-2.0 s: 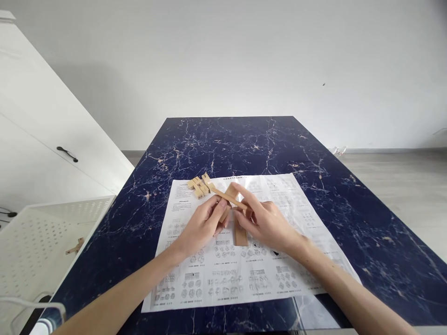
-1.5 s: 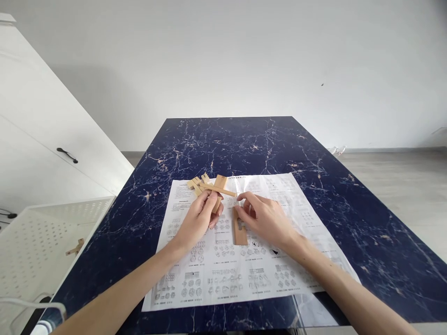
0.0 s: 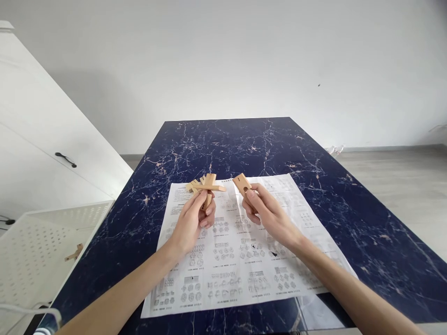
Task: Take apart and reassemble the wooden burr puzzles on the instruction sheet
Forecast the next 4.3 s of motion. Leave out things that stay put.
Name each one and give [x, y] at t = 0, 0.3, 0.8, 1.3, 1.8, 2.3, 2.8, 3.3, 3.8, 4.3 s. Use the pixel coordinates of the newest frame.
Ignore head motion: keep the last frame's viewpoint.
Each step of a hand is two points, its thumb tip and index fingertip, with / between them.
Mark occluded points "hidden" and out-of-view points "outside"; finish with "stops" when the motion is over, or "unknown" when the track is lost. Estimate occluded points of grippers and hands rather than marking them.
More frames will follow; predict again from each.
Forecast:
flat wooden cross puzzle: [208, 187] [215, 190] [218, 192] [218, 191] [222, 194] [223, 193] [224, 200] [225, 203] [230, 199] [229, 200]
flat slotted wooden piece: [245, 189] [244, 193] [243, 189] [237, 194] [232, 200] [225, 197] [215, 197] [218, 201] [221, 196] [214, 196]
left hand: [210, 190]/[210, 203] [215, 193]/[212, 211] [218, 194]/[216, 211] [217, 194]/[218, 212] [218, 198]/[217, 217] [220, 199]/[225, 215] [220, 205]/[228, 225] [235, 225]/[231, 227] [231, 214]/[229, 229] [226, 210]/[227, 228]
right hand: [246, 191]/[244, 202] [245, 194]/[243, 204] [245, 199]/[234, 200] [241, 206]/[224, 194] [238, 210]/[224, 199] [236, 204]/[237, 201] [235, 208]/[234, 212] [233, 208]/[233, 219] [238, 200]/[235, 212] [238, 204]/[233, 216]

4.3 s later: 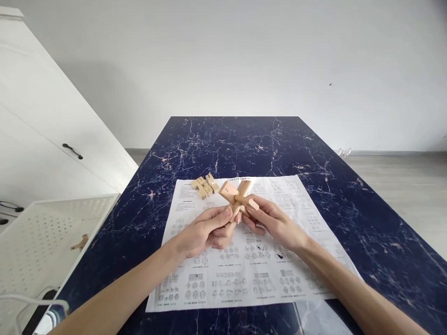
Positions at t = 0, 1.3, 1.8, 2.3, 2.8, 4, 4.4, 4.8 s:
flat wooden cross puzzle: [238, 199] [300, 174] [303, 175] stops
notched pale wooden block: [198, 189] [201, 185] [200, 188] [204, 187] [224, 209] [205, 194] [209, 194] [218, 187]
notched wooden block marked 1: [205, 186] [209, 185] [206, 185] [210, 186] [233, 208] [237, 211] stops
notched wooden block marked 2: [212, 182] [212, 182] [214, 183] [216, 184] [241, 206] stops
left hand: [235, 209]/[235, 227] [211, 187]/[208, 185] [217, 196]/[203, 172] [221, 192]/[210, 171] [245, 221]/[238, 192] [219, 195]/[211, 198] [214, 187]/[198, 208] [215, 182]/[218, 197]
right hand: [247, 203]/[241, 215] [296, 171]/[295, 180] [285, 172]/[284, 183] [260, 182]/[261, 191] [246, 195]/[247, 204] [250, 196]/[251, 203] [249, 197]/[250, 203] [249, 199]/[246, 201]

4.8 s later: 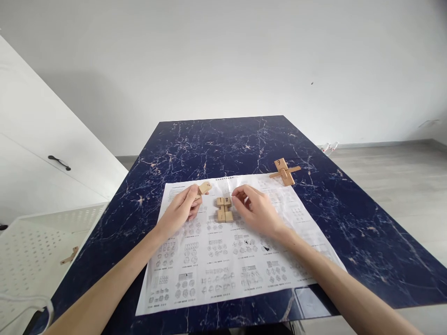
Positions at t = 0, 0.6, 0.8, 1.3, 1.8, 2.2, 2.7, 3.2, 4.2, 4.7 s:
notched pale wooden block: [203, 189] [200, 187] [202, 191] [208, 193] [217, 204] [223, 207] [221, 204] [221, 209] [223, 210] [220, 215]
notched wooden block marked 2: [228, 209] [229, 209] [233, 200] [230, 196] [228, 200] [225, 203] stops
left hand: [200, 185]/[205, 199] [199, 185]/[210, 187] [203, 188]/[212, 190] [212, 200]/[220, 186] [220, 212]/[226, 187] [227, 222]/[231, 194] [225, 220]/[224, 190] [228, 224]/[226, 193] [230, 229]/[224, 195] [225, 231]/[224, 196]
right hand: [234, 198]/[232, 201] [231, 202]/[225, 199] [234, 194]/[231, 194] [234, 191]/[237, 195] [230, 198]/[227, 198] [226, 206]/[233, 206] [227, 209]/[229, 206] [226, 207]/[230, 208] [226, 209]/[230, 209] [233, 199]/[236, 216]

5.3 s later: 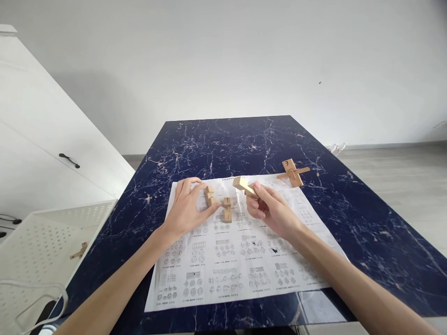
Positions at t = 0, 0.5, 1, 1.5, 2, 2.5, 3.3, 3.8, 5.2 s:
notched wooden block marked 1: [227, 210] [228, 211] [235, 217] [231, 195] [216, 200] [215, 197] [229, 205] [228, 213] [195, 186]
notched wooden block marked 2: [245, 188] [243, 187] [244, 193] [247, 186] [223, 225] [237, 191] [230, 204] [229, 204] [194, 181]
left hand: [220, 204]/[211, 187] [237, 229]/[232, 202] [241, 240]/[228, 195] [223, 198]/[229, 187] [218, 193]/[227, 190] [218, 192]/[224, 198] [237, 215]/[238, 195] [229, 206]/[236, 204] [194, 175]/[200, 185]
right hand: [252, 181]/[256, 201] [250, 183]/[253, 201] [251, 188]/[241, 202] [255, 184]/[240, 193] [233, 220]/[225, 219] [247, 187]/[243, 198] [235, 205]/[240, 200] [237, 202]/[236, 204] [230, 213]/[230, 213]

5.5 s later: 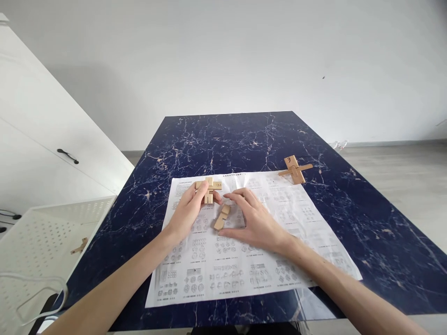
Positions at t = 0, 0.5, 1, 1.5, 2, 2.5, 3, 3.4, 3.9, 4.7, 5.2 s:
notched pale wooden block: [222, 218] [225, 209] [234, 197] [232, 197] [229, 200] [229, 201] [237, 203] [240, 200] [239, 202] [237, 206] [234, 195]
notched wooden block marked 1: [209, 191] [209, 189] [218, 194] [222, 197] [223, 200] [226, 201] [228, 208] [228, 207] [229, 210] [228, 211] [228, 207]
notched wooden block marked 2: [209, 185] [212, 183] [222, 188] [222, 191] [222, 191] [225, 192] [224, 198] [223, 197] [225, 201] [229, 202] [224, 197]
left hand: [210, 181]/[217, 193] [206, 178]/[219, 186] [215, 186]/[221, 199] [222, 189]/[223, 185] [221, 194]/[221, 185] [235, 213]/[225, 185] [233, 217]/[223, 191] [232, 218]/[219, 194] [234, 219]/[220, 199] [234, 218]/[226, 202] [237, 216]/[225, 196]
right hand: [219, 232]/[221, 201] [228, 210]/[234, 211] [237, 194]/[249, 200] [238, 192]/[249, 202] [233, 197]/[246, 206] [236, 200]/[246, 207] [234, 203]/[242, 209] [235, 200]/[244, 207] [233, 203]/[242, 209] [230, 208]/[242, 216] [243, 194]/[243, 196]

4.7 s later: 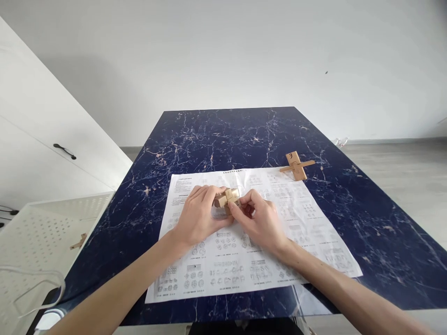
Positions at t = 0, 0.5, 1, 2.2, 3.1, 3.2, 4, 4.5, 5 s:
notched pale wooden block: [237, 202] [234, 190] [221, 203] [280, 167] stops
notched wooden block marked 1: [228, 207] [228, 202] [230, 212] [274, 170] stops
notched wooden block marked 2: [229, 197] [224, 192] [229, 199] [272, 166] stops
left hand: [234, 214]/[226, 197] [237, 212]/[225, 192] [237, 227]/[234, 196] [229, 194]/[226, 187] [230, 196]/[229, 195] [230, 196]/[229, 195] [207, 175]/[206, 187] [198, 171]/[198, 182] [199, 173]/[199, 183]
right hand: [230, 204]/[243, 211] [243, 189]/[244, 192] [239, 200]/[254, 215] [266, 166]/[260, 176] [261, 170]/[259, 182] [258, 172]/[257, 183] [240, 181]/[245, 200] [301, 150]/[296, 173] [305, 158]/[312, 162]

